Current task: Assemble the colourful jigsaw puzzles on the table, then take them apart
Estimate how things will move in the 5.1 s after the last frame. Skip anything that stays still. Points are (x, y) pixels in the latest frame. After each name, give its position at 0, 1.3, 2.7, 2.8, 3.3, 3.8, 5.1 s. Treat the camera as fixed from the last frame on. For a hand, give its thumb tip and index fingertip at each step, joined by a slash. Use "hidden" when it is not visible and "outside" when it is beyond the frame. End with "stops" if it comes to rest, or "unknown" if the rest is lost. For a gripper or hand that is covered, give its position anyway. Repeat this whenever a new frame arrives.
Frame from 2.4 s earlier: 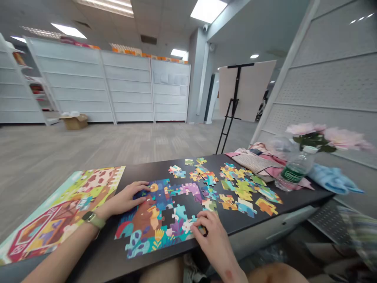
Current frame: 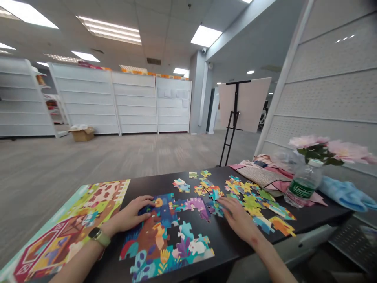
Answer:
teal puzzle piece with green leaves: (219, 206) (212, 222) (208, 224) (207, 224) stops
turquoise puzzle piece: hidden hidden hidden hidden (217, 193) (213, 205) (203, 216)
right hand: (225, 210)/(217, 205) (212, 227)/(211, 221) (209, 223)/(206, 223) (209, 222)/(207, 221) (220, 198)/(219, 192) (217, 203)/(215, 199) (207, 219)/(204, 212)

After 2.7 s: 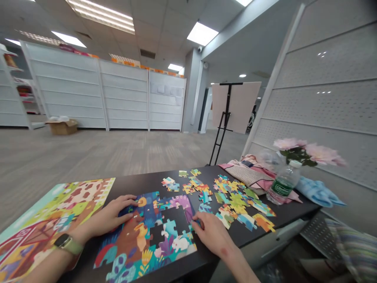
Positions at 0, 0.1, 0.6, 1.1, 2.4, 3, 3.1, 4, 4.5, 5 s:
turquoise puzzle piece: hidden hidden (206, 193) (201, 204) (190, 216) (179, 225) (178, 225) (181, 228) stops
right hand: (196, 222)/(193, 223) (196, 222)/(194, 221) (208, 197)/(207, 191) (204, 202)/(203, 199) (194, 218)/(192, 211) (185, 225)/(181, 223) (184, 224)/(181, 226) (198, 230)/(189, 230) (207, 228)/(198, 214) (212, 219)/(206, 205)

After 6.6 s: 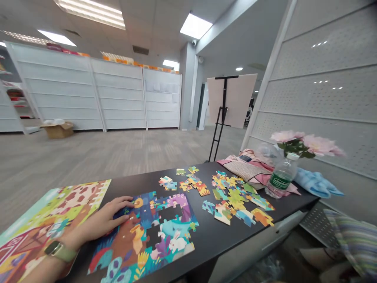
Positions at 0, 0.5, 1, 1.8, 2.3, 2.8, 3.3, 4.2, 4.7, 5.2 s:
light blue patterned puzzle piece: (209, 207) (209, 207) (209, 207) (209, 207) (209, 207) (209, 207) (209, 207) (209, 207) (205, 214) (205, 214)
pink and teal puzzle piece: hidden hidden hidden (209, 183) (180, 196) (175, 202) (177, 205) (176, 215) stops

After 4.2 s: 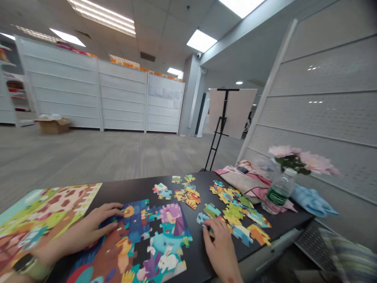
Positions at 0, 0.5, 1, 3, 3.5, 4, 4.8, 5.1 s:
light blue patterned puzzle piece: (203, 219) (201, 228) stops
dark blue puzzle piece: hidden hidden hidden hidden (254, 212) (251, 209) (250, 207) (191, 215)
right hand: (207, 228)/(203, 226) (203, 234)/(198, 229) (219, 236)/(213, 214) (243, 220)/(248, 212) (256, 213)/(250, 208) (255, 214)/(250, 202) (248, 207)/(248, 201) (193, 216)/(194, 207)

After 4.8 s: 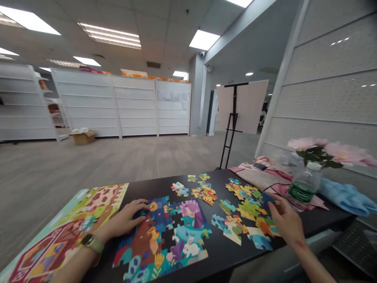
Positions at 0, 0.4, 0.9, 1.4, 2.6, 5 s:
dark blue puzzle piece: (268, 202) (208, 210) (210, 225) (210, 222) (191, 199) hidden
left hand: (144, 216)/(150, 210) (143, 219)/(148, 212) (142, 210)/(147, 209) (136, 191)/(139, 196) (141, 246)/(153, 211) (146, 218)/(152, 207)
right hand: (266, 203)/(266, 197) (210, 211)/(210, 203) (212, 221)/(211, 216) (213, 220)/(212, 215) (193, 197)/(188, 198) (221, 165)/(225, 174)

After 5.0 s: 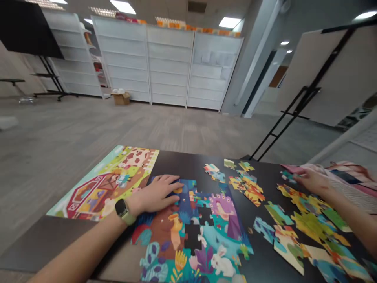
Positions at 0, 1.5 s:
teal and magenta puzzle piece: (290, 174) (194, 231)
right hand: (288, 162)/(288, 175) (194, 231)/(188, 227)

